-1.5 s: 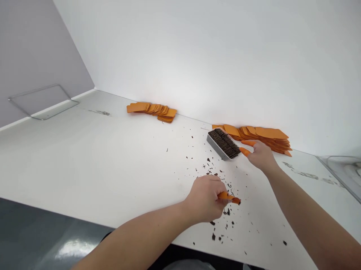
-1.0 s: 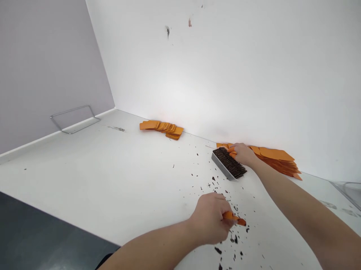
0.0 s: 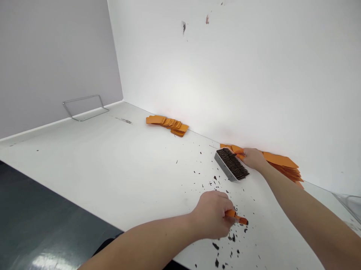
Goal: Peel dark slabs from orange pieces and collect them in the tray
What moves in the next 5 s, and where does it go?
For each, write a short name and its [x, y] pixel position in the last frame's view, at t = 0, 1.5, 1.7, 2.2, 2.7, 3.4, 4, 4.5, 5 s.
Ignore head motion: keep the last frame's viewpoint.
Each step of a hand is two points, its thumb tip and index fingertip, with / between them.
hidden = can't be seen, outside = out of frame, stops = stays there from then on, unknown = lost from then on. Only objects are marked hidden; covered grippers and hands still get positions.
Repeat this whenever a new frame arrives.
orange paper pouch: [236, 217] [233, 210] [231, 209] [233, 211] [233, 211] [232, 211] [228, 212] [225, 213] [225, 212]
thin dark slab: hidden [275, 222] [259, 232] [248, 232] [248, 230] [248, 223] [244, 215] [242, 213] [241, 213]
left hand: [229, 222]/[226, 222] [234, 208]/[236, 210] [232, 209]/[234, 208] [236, 214]/[234, 209] [235, 214]/[236, 208] [229, 211]/[234, 208] [228, 210]/[234, 212] [225, 211]/[231, 214] [226, 213]/[228, 219]
right hand: [239, 155]/[235, 154] [282, 222]/[287, 216] [273, 235]/[273, 226] [260, 234]/[259, 226] [260, 231]/[255, 222] [260, 222]/[258, 216] [256, 215]/[253, 211] [254, 213]/[250, 210] [253, 213]/[249, 211]

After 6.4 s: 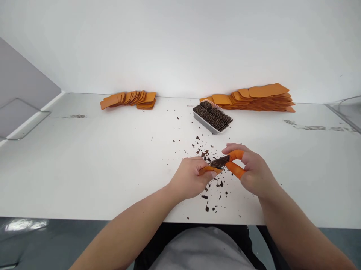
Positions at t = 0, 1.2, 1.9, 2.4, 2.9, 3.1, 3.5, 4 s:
left hand: [213, 173]/[209, 180] [215, 171]/[209, 179] [217, 172]/[209, 181] [217, 172]/[212, 182] [219, 172]/[212, 181] [215, 175]/[213, 179] [210, 173]/[211, 179] [210, 170]/[214, 172]
right hand: [230, 161]/[226, 161] [233, 162]/[228, 162] [234, 165]/[229, 165] [235, 164]/[228, 164] [234, 166]/[226, 166] [236, 166]/[226, 166] [239, 169]/[231, 170] [239, 170]/[231, 173]

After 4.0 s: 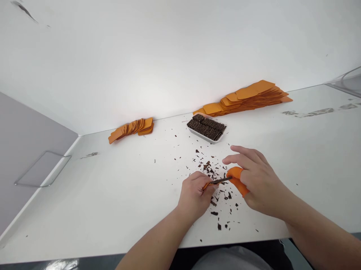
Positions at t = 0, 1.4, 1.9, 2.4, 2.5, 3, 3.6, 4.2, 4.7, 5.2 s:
orange paper pouch: [208, 184] [206, 190] [208, 188] [209, 188] [209, 187] [208, 184] [204, 182] [208, 182] [209, 176] [209, 176]
thin dark slab: [221, 181] [218, 182] [220, 183] [220, 183] [220, 183] [215, 182] [211, 180] [212, 174] [213, 170] hidden
right hand: [241, 179]/[234, 183] [227, 177]/[220, 176] [232, 178]/[225, 181] [234, 178]/[226, 181] [234, 179]/[225, 183] [223, 179]/[214, 180] [216, 180]/[209, 169] [218, 177]/[211, 179] [222, 172]/[216, 166] [218, 177]/[213, 167]

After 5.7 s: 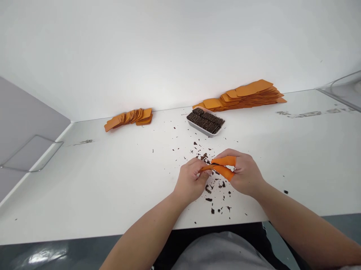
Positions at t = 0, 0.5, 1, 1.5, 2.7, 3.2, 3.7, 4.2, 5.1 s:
orange paper pouch: [210, 168] [212, 168] [211, 169] [213, 165] [229, 99] [210, 102] stops
left hand: [207, 170]/[212, 171] [209, 171]/[208, 176] [206, 170]/[206, 177] [207, 170]/[205, 176] [209, 174]/[209, 173] [205, 170]/[207, 171] stops
right hand: [217, 165]/[211, 164] [218, 164]/[216, 168] [216, 165]/[214, 171] [217, 162]/[216, 165] [230, 102]/[232, 102] [210, 99]/[211, 101] [212, 103]/[215, 104] [214, 105]/[220, 104] [217, 108]/[216, 103]

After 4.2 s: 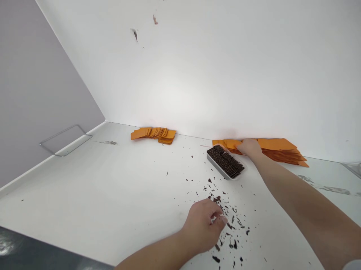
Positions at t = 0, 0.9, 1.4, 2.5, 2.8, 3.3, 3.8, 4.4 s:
orange paper pouch: [139, 133] [139, 133] [139, 133] [140, 131] [141, 132] [140, 132] [136, 133] [173, 159]
left hand: [223, 218]/[222, 220] [221, 218]/[221, 217] [221, 217]/[220, 217] [140, 140]/[143, 136] [138, 140]/[141, 140] [140, 137]/[140, 137] [130, 132]/[133, 130] [170, 156]/[171, 155]
right hand: [235, 146]/[241, 147] [237, 150]/[237, 145] [233, 151]/[236, 145] [274, 185]/[281, 179] [274, 186]/[280, 179] [273, 186]/[279, 179] [277, 185]/[282, 180] [281, 181]/[286, 174]

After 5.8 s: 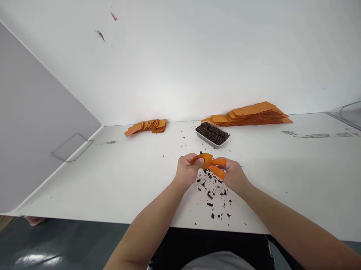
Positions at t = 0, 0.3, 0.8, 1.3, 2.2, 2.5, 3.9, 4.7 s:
orange paper pouch: [204, 160] [202, 161] [205, 165] [216, 177] [218, 178] [218, 178] [219, 179] [222, 179]
left hand: [206, 157]/[202, 164] [207, 161]/[199, 167] [210, 168]/[203, 174] [219, 183]/[205, 183] [219, 184]/[207, 183] [220, 182]/[208, 183] [221, 182]/[208, 184] [221, 183]/[211, 184]
right hand: [210, 167]/[208, 164] [211, 167]/[209, 162] [226, 151]/[227, 146] [218, 129]/[216, 126] [213, 128]/[211, 128] [215, 127]/[213, 126] [223, 145]/[220, 141] [226, 137]/[225, 140]

